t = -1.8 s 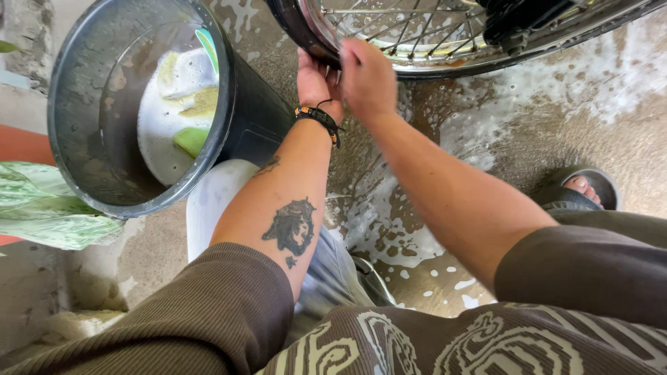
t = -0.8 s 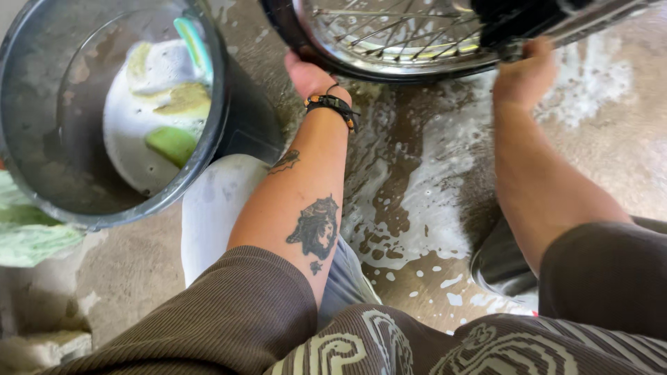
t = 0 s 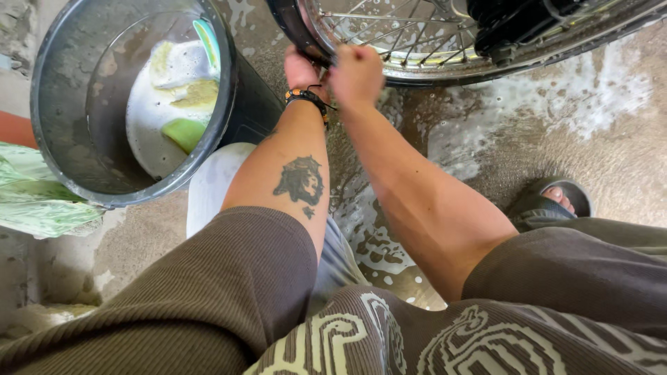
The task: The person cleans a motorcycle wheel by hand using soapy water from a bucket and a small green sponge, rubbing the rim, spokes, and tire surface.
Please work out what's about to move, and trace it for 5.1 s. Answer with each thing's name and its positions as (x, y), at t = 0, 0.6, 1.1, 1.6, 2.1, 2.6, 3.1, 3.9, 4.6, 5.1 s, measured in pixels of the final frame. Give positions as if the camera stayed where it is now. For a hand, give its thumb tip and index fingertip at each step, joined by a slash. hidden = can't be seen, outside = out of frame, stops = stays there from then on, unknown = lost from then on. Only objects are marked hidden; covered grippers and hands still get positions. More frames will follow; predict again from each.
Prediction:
spoked motorcycle wheel: (443, 31) (433, 27) (447, 29) (468, 23) (434, 27) (401, 13) (456, 17) (402, 27) outside (494, 12)
small dark green scrubbing sponge: hidden hidden hidden hidden hidden hidden (410, 71) (464, 80) (515, 57) (490, 87)
left hand: (295, 41)/(308, 41) (294, 43)/(311, 39) (309, 49)/(320, 44) (325, 51)/(321, 46) (288, 35)/(303, 31) (270, 33)/(285, 18) outside outside (263, 20)/(282, 18) outside
right hand: (347, 43)/(347, 51) (310, 21)/(309, 28) outside outside (321, 33)/(325, 34) (386, 64)/(387, 63) (416, 65)/(415, 64) (474, 60)/(473, 65) (532, 40)/(535, 44) (501, 79)/(504, 75)

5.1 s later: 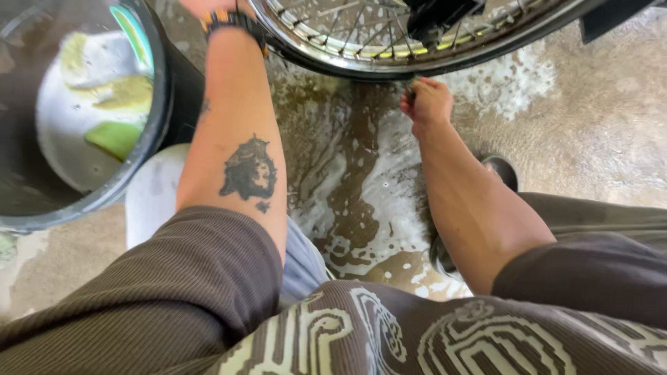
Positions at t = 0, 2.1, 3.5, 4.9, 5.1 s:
spoked motorcycle wheel: (406, 29) (374, 40) (376, 43) (380, 42) (384, 45)
small dark green scrubbing sponge: (412, 91) hidden (298, 58) (316, 64) (315, 64)
left hand: (190, 13)/(209, 14) (201, 14)/(222, 14) (200, 16)/(221, 17) (211, 20)/(234, 18) (212, 23)/(233, 19)
right hand: (419, 84)/(421, 80) (336, 68)/(336, 70) (305, 61)/(307, 65) (327, 68)/(327, 67) (319, 69)/(320, 69)

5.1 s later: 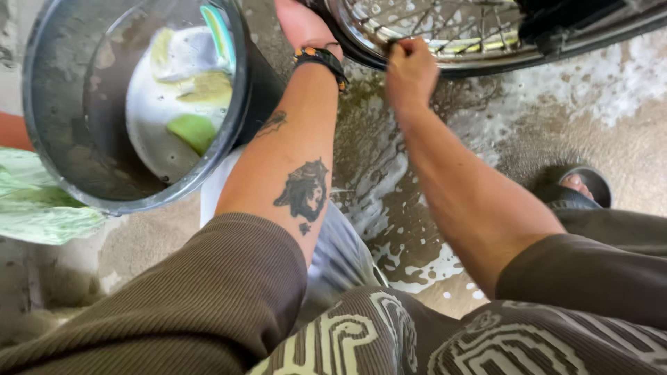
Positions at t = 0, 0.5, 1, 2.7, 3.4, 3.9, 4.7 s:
spoked motorcycle wheel: (479, 27) (476, 19) hidden (486, 19) (471, 16) (487, 12) (486, 18)
small dark green scrubbing sponge: (392, 46) (404, 52) (401, 48) (430, 56) (450, 56) (427, 42) hidden
right hand: (396, 53)/(397, 52) (404, 56)/(405, 54) (406, 49)/(406, 50) (428, 51)/(430, 53) (437, 52)/(439, 53) (440, 41)/(444, 43) (480, 34)/(485, 38)

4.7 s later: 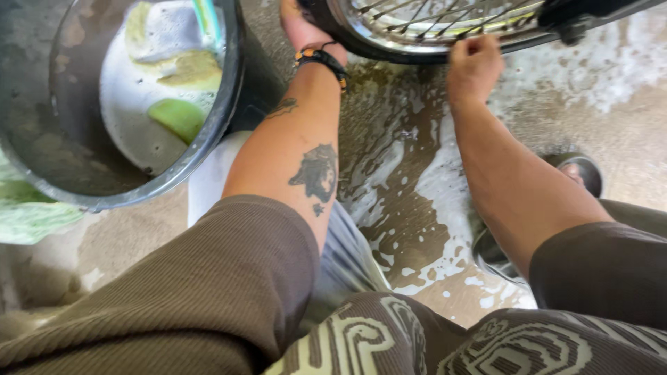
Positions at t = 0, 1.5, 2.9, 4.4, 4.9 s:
spoked motorcycle wheel: (485, 21) (464, 22) (480, 24) (470, 24) (478, 26)
left hand: outside (290, 4)/outside outside (301, 1)/outside outside
right hand: (477, 36)/(482, 41) (419, 48)/(420, 56) (480, 31)/(482, 37) (471, 45)/(469, 50) (470, 45)/(470, 48)

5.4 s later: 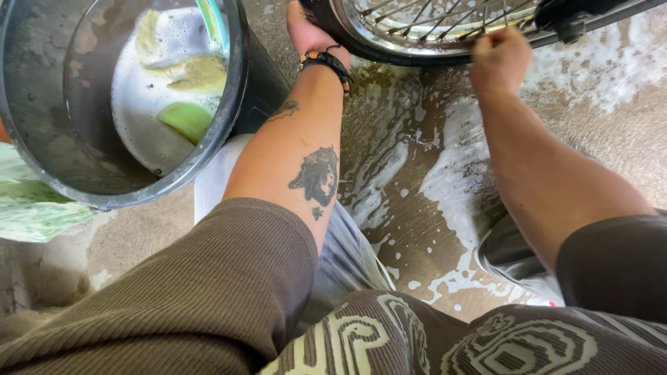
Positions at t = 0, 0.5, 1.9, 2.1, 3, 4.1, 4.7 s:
spoked motorcycle wheel: (479, 23) (486, 20) (481, 22) (481, 21) (465, 23) (472, 19) (469, 26)
small dark green scrubbing sponge: (486, 41) (495, 43) (427, 43) hidden hidden (421, 48) (423, 50)
right hand: (487, 41)/(486, 44) (481, 42)/(483, 41) (438, 43)/(440, 44) (435, 40)/(436, 49) (432, 46)/(433, 53) (426, 48)/(428, 49) (431, 45)/(433, 49)

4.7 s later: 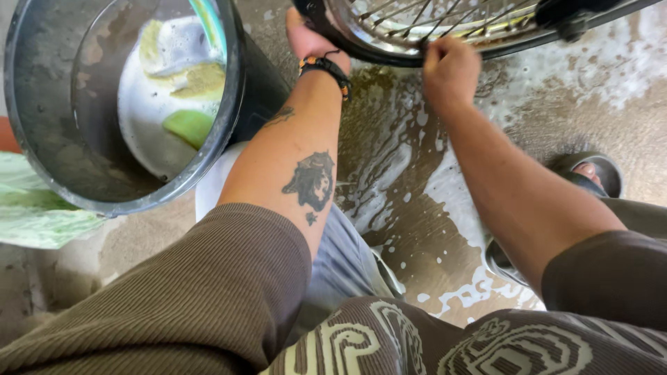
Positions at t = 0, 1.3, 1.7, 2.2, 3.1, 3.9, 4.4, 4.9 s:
spoked motorcycle wheel: (474, 21) (470, 13) (479, 18) (468, 15) outside (487, 16) (502, 5) (488, 12)
small dark green scrubbing sponge: (426, 47) hidden (369, 24) (396, 37) hidden (406, 33) (395, 63) hidden
left hand: (298, 5)/outside (298, 6)/outside outside outside (320, 3)/outside outside outside outside
right hand: (435, 42)/(437, 46) (457, 49)/(454, 47) (379, 29)/(382, 33) (401, 42)/(402, 38) (525, 36)/(526, 42) (413, 38)/(420, 39) (394, 61)/(396, 61) (434, 40)/(437, 45)

